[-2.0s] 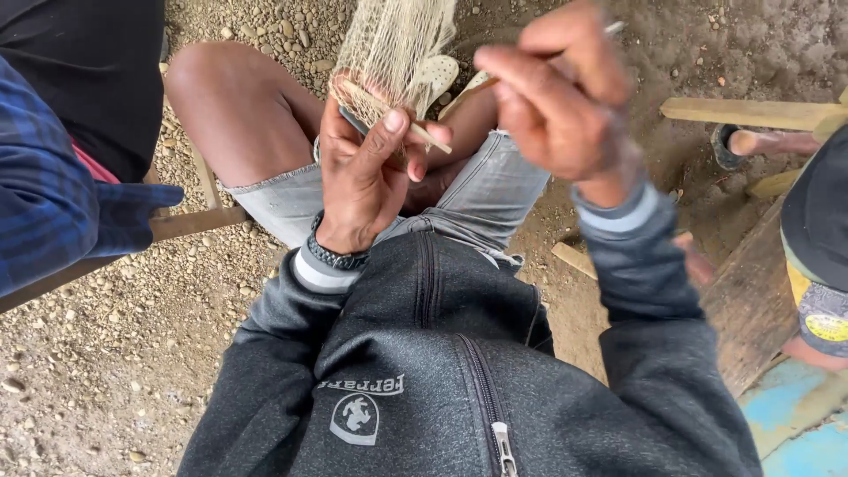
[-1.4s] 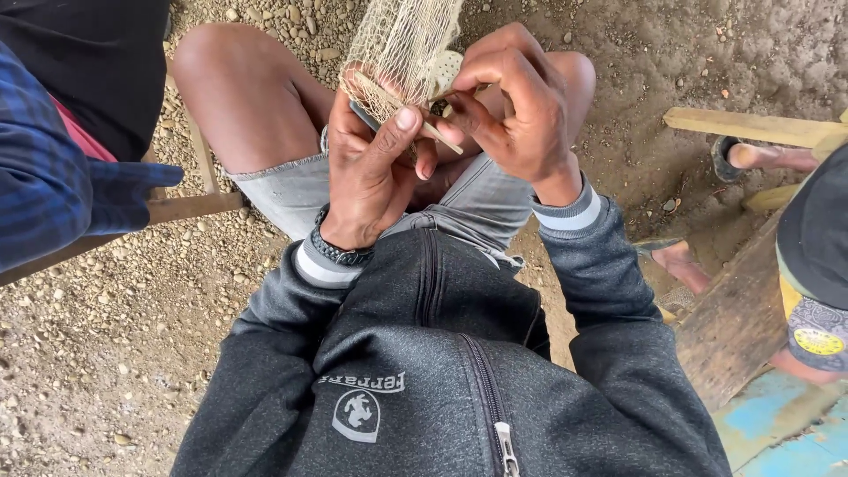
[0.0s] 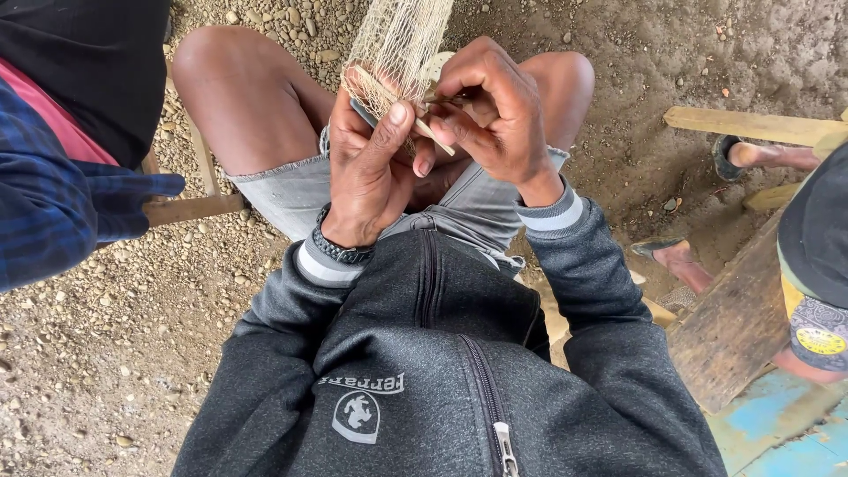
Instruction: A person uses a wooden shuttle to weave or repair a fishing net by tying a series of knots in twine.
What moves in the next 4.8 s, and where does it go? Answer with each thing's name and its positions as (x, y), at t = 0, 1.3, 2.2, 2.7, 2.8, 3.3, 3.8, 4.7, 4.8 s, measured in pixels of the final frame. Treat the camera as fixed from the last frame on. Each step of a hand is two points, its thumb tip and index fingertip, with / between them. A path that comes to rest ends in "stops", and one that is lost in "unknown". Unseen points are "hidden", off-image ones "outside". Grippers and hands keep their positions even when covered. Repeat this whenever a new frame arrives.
cream twine fishing net: (395, 60) (400, 66) (424, 88) (408, 68) (403, 73) (385, 68) (392, 69) (396, 75) (397, 80)
wooden netting shuttle: (448, 102) hidden (492, 272) (491, 113) (491, 84) (438, 102) (442, 104) (524, 199) (534, 210)
pale wooden gauge stick: (405, 114) (406, 102) (413, 121) (418, 131) (412, 132) (402, 121) (406, 122) (411, 118) (412, 120)
small dark knife: (363, 113) (371, 115) (384, 158) (370, 128) (365, 130) (350, 129) (358, 130) (371, 134) (371, 139)
left hand: (404, 107)/(395, 92) (417, 100)/(397, 105) (444, 167)/(456, 158) (426, 126)/(407, 120) (421, 123)/(401, 114) (407, 111)/(399, 106) (412, 115)/(402, 104) (424, 112)/(394, 122) (424, 115)/(397, 123)
right hand: (433, 122)/(445, 97) (440, 221)/(431, 191) (505, 277)/(421, 232) unknown

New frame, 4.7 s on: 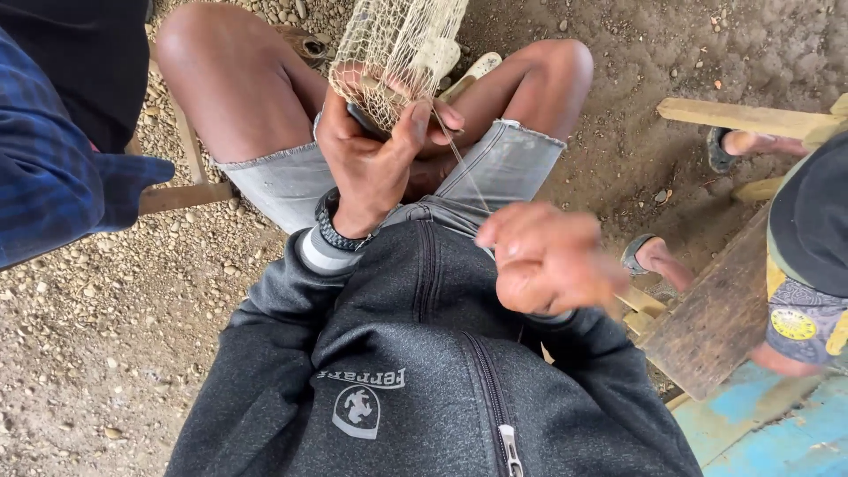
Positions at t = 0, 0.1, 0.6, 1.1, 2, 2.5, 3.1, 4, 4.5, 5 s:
cream twine fishing net: (394, 60) (394, 65) (407, 73) (451, 72) (397, 57) (403, 56) (411, 57) (418, 60) (418, 51) (419, 53)
wooden netting shuttle: (525, 191) (534, 202) (487, 231) (435, 261) (486, 63) (478, 65) (470, 65) (455, 89) (429, 142) (447, 178)
pale wooden gauge stick: (408, 106) (410, 108) (415, 132) (451, 147) (409, 115) (411, 117) (417, 120) (422, 119) (404, 83) (435, 101)
small dark knife: (367, 122) (367, 128) (368, 138) (413, 155) (359, 118) (364, 116) (371, 120) (377, 117) (376, 109) (383, 112)
left hand: (422, 99)/(390, 110) (422, 103)/(394, 111) (416, 128)/(412, 122) (468, 158)/(468, 134) (409, 117)/(393, 86) (412, 114)/(395, 90) (417, 118)/(404, 94) (419, 119)/(411, 88) (414, 115)/(403, 68) (435, 98)/(426, 83)
right hand: (556, 268)/(538, 259) (533, 207)/(517, 189) (440, 226)/(430, 201) (437, 271)/(432, 201) (484, 58)/(460, 56) (472, 57)/(449, 62) (474, 51)/(447, 55) (489, 170)/(485, 75) (419, 175)/(420, 117) (428, 214)/(451, 227)

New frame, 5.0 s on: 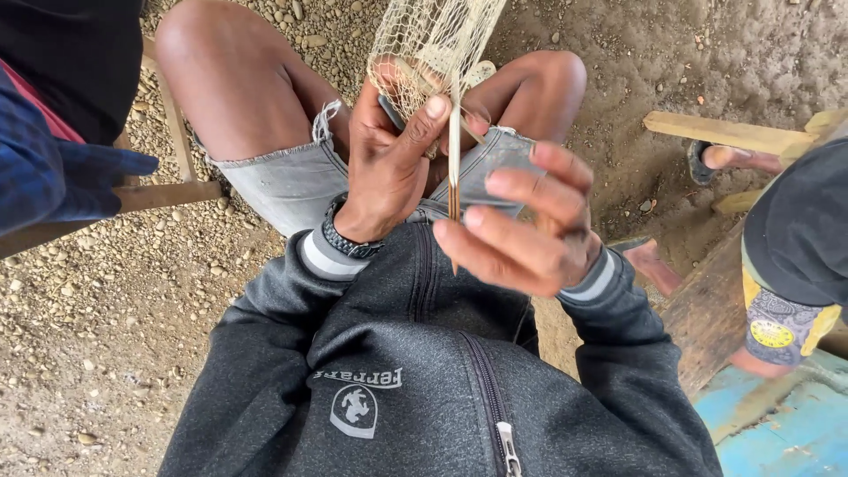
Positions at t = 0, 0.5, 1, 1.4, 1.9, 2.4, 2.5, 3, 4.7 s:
cream twine fishing net: (431, 56) (422, 49) (426, 56) (419, 68) (442, 61) (438, 69) (442, 71) (422, 36) (305, 17)
wooden netting shuttle: (454, 179) (548, 178) hidden hidden hidden hidden hidden hidden hidden
pale wooden gauge stick: (444, 103) (442, 97) (443, 111) (433, 116) (457, 110) (457, 112) (462, 109) (452, 70) (345, 68)
small dark knife: (392, 113) (386, 104) (388, 113) (384, 119) (404, 110) (401, 114) (403, 112) (386, 66) (280, 59)
left hand: (444, 100)/(435, 86) (436, 94)/(416, 80) (439, 110)/(415, 96) (425, 119)/(408, 108) (451, 102)/(434, 96) (448, 99)/(435, 97) (455, 100)/(446, 102) (443, 63)/(431, 50) (326, 36)/(328, 38)
right hand: (434, 214)/(458, 226) (518, 275)/(531, 289) (482, 284)/(444, 269) (446, 280)/(415, 282) (433, 276)/(399, 275) (420, 239)/(386, 243) (419, 229)/(386, 237) (476, 244)/(438, 235) (594, 3)/(584, 46)

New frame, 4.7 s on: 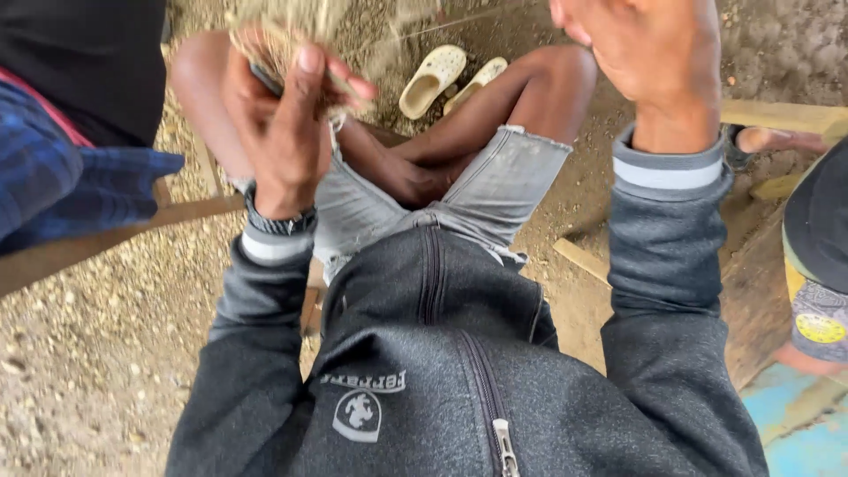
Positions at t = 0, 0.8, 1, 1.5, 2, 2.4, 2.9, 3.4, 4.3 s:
cream twine fishing net: (285, 37) (272, 36) (267, 35) (312, 39) (301, 43) (314, 41) (315, 40) (326, 39) (331, 39)
wooden netting shuttle: hidden (490, 79) (491, 69) (402, 65) (399, 77) (394, 76) (403, 78) (407, 78) (362, 93)
pale wooden gauge stick: (329, 82) (303, 70) (309, 84) (329, 102) (327, 104) (332, 106) (337, 105) stops
small dark knife: (265, 80) (237, 83) (244, 94) (267, 108) (268, 109) (272, 109) (278, 108) (281, 107) (287, 107)
left hand: (306, 53)/(310, 54) (284, 46)/(271, 46) (295, 66)/(283, 59) (317, 90)/(321, 76) (315, 90)/(316, 86) (322, 88)/(322, 92) (326, 90)/(317, 89) (328, 91)/(322, 90) (329, 92)/(334, 100)
right hand: outside/(572, 35) (472, 78)/(488, 87) (508, 58)/(473, 59) (365, 61)/(355, 45) (372, 84)/(354, 60) (369, 87)/(355, 65) (372, 89)/(358, 71) (380, 99)/(364, 79) (366, 117)/(344, 111)

